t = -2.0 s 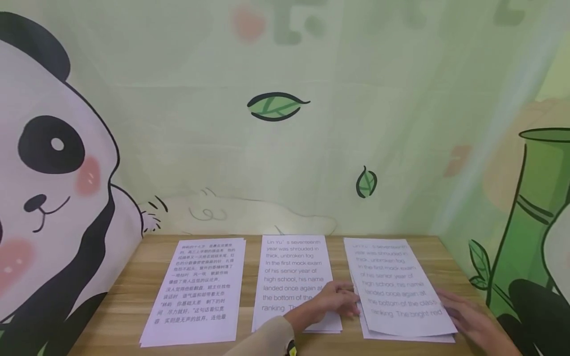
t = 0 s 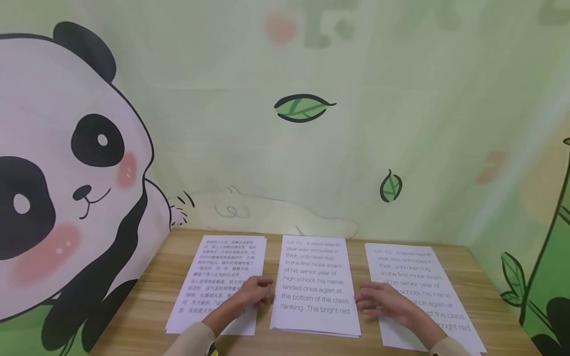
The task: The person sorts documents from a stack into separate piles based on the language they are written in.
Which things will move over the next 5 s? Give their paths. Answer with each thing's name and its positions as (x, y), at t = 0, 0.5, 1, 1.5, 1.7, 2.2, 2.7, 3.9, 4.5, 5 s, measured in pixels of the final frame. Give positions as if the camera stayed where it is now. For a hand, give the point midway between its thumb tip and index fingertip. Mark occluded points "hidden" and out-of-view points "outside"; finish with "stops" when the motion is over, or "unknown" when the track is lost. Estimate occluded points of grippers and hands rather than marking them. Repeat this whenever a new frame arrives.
white sheet with English text: (314, 282) (314, 282) (314, 282) (316, 284) (316, 284) (317, 278) (326, 274) (407, 284) (424, 294) (419, 297)
left hand: (271, 276) (275, 278) (275, 279) (279, 279) (278, 281) (276, 278) (286, 277) (359, 287) (375, 292) (367, 290)
right hand: (353, 280) (346, 284) (346, 284) (344, 279) (344, 280) (346, 277) (356, 275) (434, 287) (446, 292) (446, 297)

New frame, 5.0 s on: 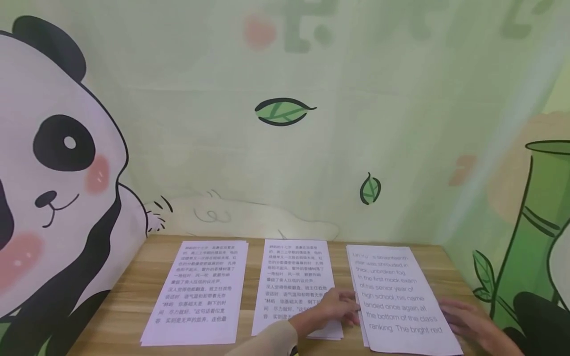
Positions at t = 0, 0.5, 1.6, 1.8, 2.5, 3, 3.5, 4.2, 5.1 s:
white sheet with Chinese text: (297, 285) (297, 285) (297, 285) (297, 285) (297, 285) (301, 289) (303, 286) (289, 278) (223, 285)
left hand: (349, 292) (325, 281) (251, 279) (253, 282) (258, 283) (261, 286) (263, 287) (249, 275) (188, 283)
right hand: (424, 295) (420, 293) (350, 284) (343, 284) (330, 288) (330, 283) (332, 284) (318, 278) (258, 281)

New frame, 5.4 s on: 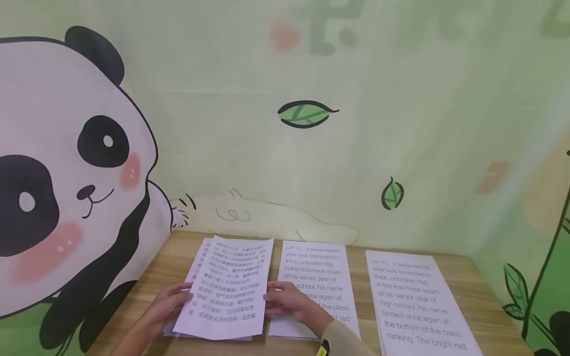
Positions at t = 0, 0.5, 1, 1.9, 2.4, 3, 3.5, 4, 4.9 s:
white sheet with English text: (313, 287) (313, 287) (313, 287) (313, 287) (313, 287) (313, 287) (316, 288) (313, 289) (331, 284)
left hand: (198, 280) (188, 281) (188, 274) (261, 277) (272, 279) (276, 277) (279, 274) (278, 278) (293, 278)
right hand: (263, 283) (259, 283) (267, 286) (335, 285) (349, 282) (344, 281) (344, 276) (342, 281) (362, 277)

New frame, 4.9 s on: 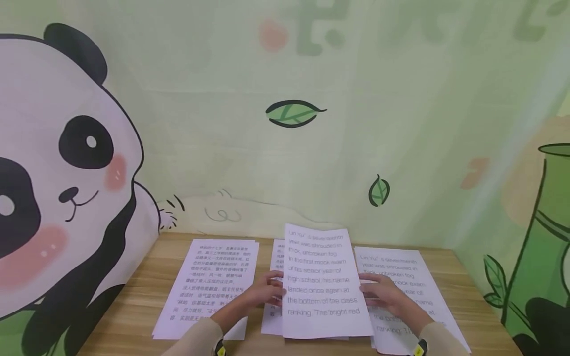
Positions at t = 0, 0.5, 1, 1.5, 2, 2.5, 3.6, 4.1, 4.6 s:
white sheet with English text: (322, 281) (356, 287) (392, 297) (407, 304) (405, 301) stops
left hand: (284, 276) (315, 282) (347, 289) (360, 292) (362, 290) (345, 288) (273, 275) (269, 284) (268, 279)
right hand: (351, 273) (383, 281) unknown

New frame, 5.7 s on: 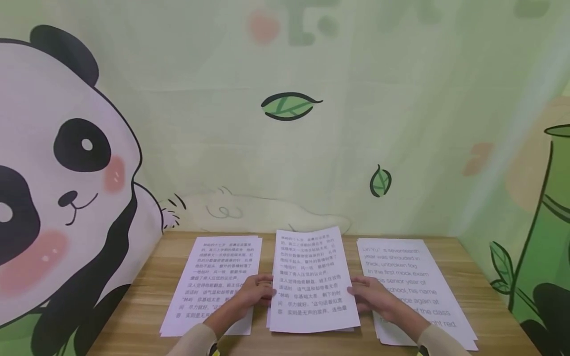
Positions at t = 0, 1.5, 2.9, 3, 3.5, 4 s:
white sheet with Chinese text: (313, 279) (239, 279) (217, 283) stops
left hand: (272, 277) (204, 278) (194, 269) (206, 268) (254, 276) (268, 277)
right hand: (340, 276) (273, 280) (269, 278) (275, 276) (315, 268) (334, 271)

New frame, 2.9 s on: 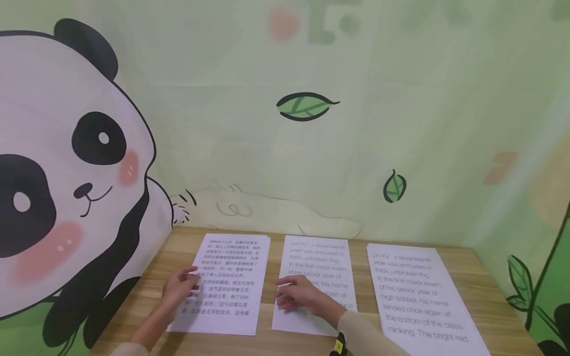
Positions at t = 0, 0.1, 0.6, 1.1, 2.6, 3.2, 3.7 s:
white sheet with English text: (316, 283) (316, 283) (316, 283) (316, 283) (314, 290) (318, 279) (325, 275)
left hand: (202, 265) (213, 266) (261, 276) (275, 278) (277, 276) (281, 270) (287, 269)
right hand: (276, 278) (282, 277) (323, 272) (342, 275) (342, 273) (345, 267) (353, 268)

